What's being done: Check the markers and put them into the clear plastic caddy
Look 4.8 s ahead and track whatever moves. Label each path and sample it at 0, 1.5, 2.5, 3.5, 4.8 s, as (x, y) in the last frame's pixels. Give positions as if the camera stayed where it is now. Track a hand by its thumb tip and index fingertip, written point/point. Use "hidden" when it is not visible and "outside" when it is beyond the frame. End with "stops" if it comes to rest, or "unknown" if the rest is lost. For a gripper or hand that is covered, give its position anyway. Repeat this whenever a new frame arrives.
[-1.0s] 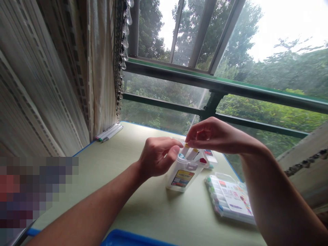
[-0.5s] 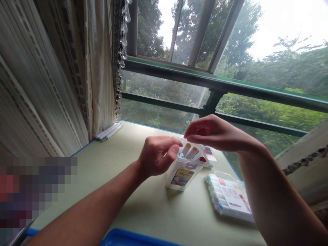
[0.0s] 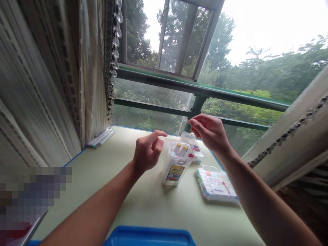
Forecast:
white marker with blue end and dark tip: (105, 139) (105, 139) (109, 134) (155, 112) (190, 132)
left hand: (161, 140)/(166, 139) (149, 151)/(145, 146) (110, 142)/(106, 136) (157, 117)/(154, 116) (173, 133)/(171, 129)
right hand: (188, 122)/(189, 127) (213, 147)/(205, 144) (114, 167)/(117, 162) (179, 118)/(173, 122) (199, 134)/(197, 132)

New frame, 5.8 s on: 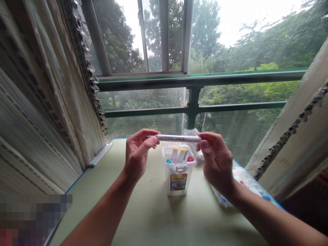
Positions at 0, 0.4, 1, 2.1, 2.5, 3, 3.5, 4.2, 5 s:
white marker with blue end and dark tip: (178, 139) (177, 139) (172, 139) stops
left hand: (156, 138)/(160, 135) (156, 139)/(159, 135) (154, 135)/(156, 132) (156, 134)/(159, 129) stops
right hand: (202, 143)/(198, 136) (201, 143)/(197, 138) (197, 151)/(195, 143) (197, 150)/(196, 141) (197, 147)/(195, 139) (197, 150)/(196, 141) (197, 146)/(195, 138) (196, 151)/(194, 143) (196, 150)/(195, 142)

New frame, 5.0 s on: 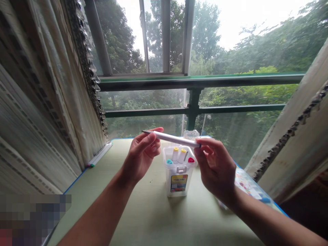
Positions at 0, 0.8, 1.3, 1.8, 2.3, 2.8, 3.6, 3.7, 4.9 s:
white marker with blue end and dark tip: (173, 139) (173, 140) (175, 139) (150, 132) (148, 136) (147, 137) (159, 147) (164, 144) (172, 141)
left hand: (157, 134)/(162, 131) (157, 137)/(162, 129) (158, 135)/(163, 130) (142, 129)/(148, 128) (143, 129)/(147, 130) (142, 129)/(147, 130) (145, 123)/(150, 134) (148, 127)/(154, 133) (155, 134)/(161, 125)
right hand: (197, 151)/(196, 143) (196, 151)/(195, 142) (198, 151)/(200, 143) (201, 156)/(197, 147) (200, 157)/(196, 149) (200, 156)/(195, 149) (196, 163)/(196, 149) (192, 169)/(195, 148) (192, 157)/(195, 145)

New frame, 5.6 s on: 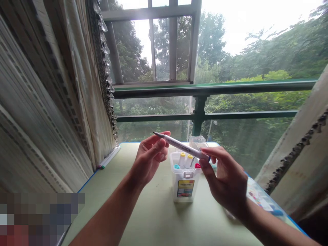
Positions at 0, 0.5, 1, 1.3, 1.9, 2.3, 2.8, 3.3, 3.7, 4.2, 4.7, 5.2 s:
white marker with blue end and dark tip: (182, 146) (176, 138) (168, 126) (181, 126) (176, 142) (176, 146) (177, 147) (179, 149) (178, 152) (177, 155) (177, 156) (177, 157)
left hand: (166, 140)/(169, 133) (161, 135)/(164, 128) (158, 133)/(164, 128) (168, 142)/(164, 150) (174, 149)/(173, 152) (175, 152)/(175, 153) (183, 154)/(177, 155) (179, 153)/(179, 154) (175, 154)/(179, 152) (175, 154)/(179, 153) (175, 154)/(180, 153) (175, 154)/(178, 149)
right hand: (201, 159)/(200, 149) (189, 147)/(187, 142) (166, 134)/(170, 136) (173, 131)/(181, 131) (175, 148)/(177, 144) (174, 158)/(177, 149) (175, 150)/(181, 146) (179, 149)/(181, 145) (177, 153)/(181, 148) (176, 158)/(181, 154) (178, 155)/(179, 153) (181, 155)/(181, 155)

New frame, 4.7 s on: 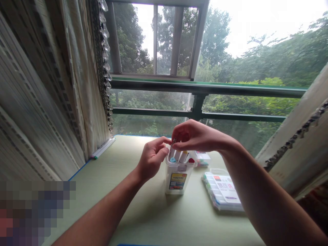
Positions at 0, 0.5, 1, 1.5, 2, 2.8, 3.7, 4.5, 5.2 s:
white marker with blue end and dark tip: (172, 151) (171, 153) (171, 154) (171, 155) (171, 156) (171, 158) stops
right hand: (173, 150)/(174, 149) (175, 151)/(176, 150) (174, 153)/(174, 152) (174, 154)/(174, 153) (174, 154)/(177, 154) (175, 156)/(172, 157) stops

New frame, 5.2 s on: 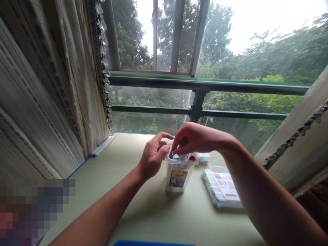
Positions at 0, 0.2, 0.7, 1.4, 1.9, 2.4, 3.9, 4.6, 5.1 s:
white marker with green end: (104, 146) (104, 146) (104, 146) (104, 146) (104, 146) (104, 146) (116, 138) (127, 142) (130, 117)
left hand: (170, 146)/(173, 140) (170, 146)/(174, 140) (170, 146)/(173, 141) (161, 138)/(163, 137) (155, 139)/(156, 136) (140, 138)/(137, 135) (120, 149)/(118, 143) (124, 147)/(122, 147) (126, 123)/(127, 122)
right hand: (176, 155)/(172, 155) (175, 152)/(174, 153) (172, 135)/(181, 139) (169, 127)/(186, 134) (190, 94)/(191, 119) (92, 181)/(119, 202) (104, 198)/(108, 200) (103, 202)/(108, 201) (102, 206)/(106, 205)

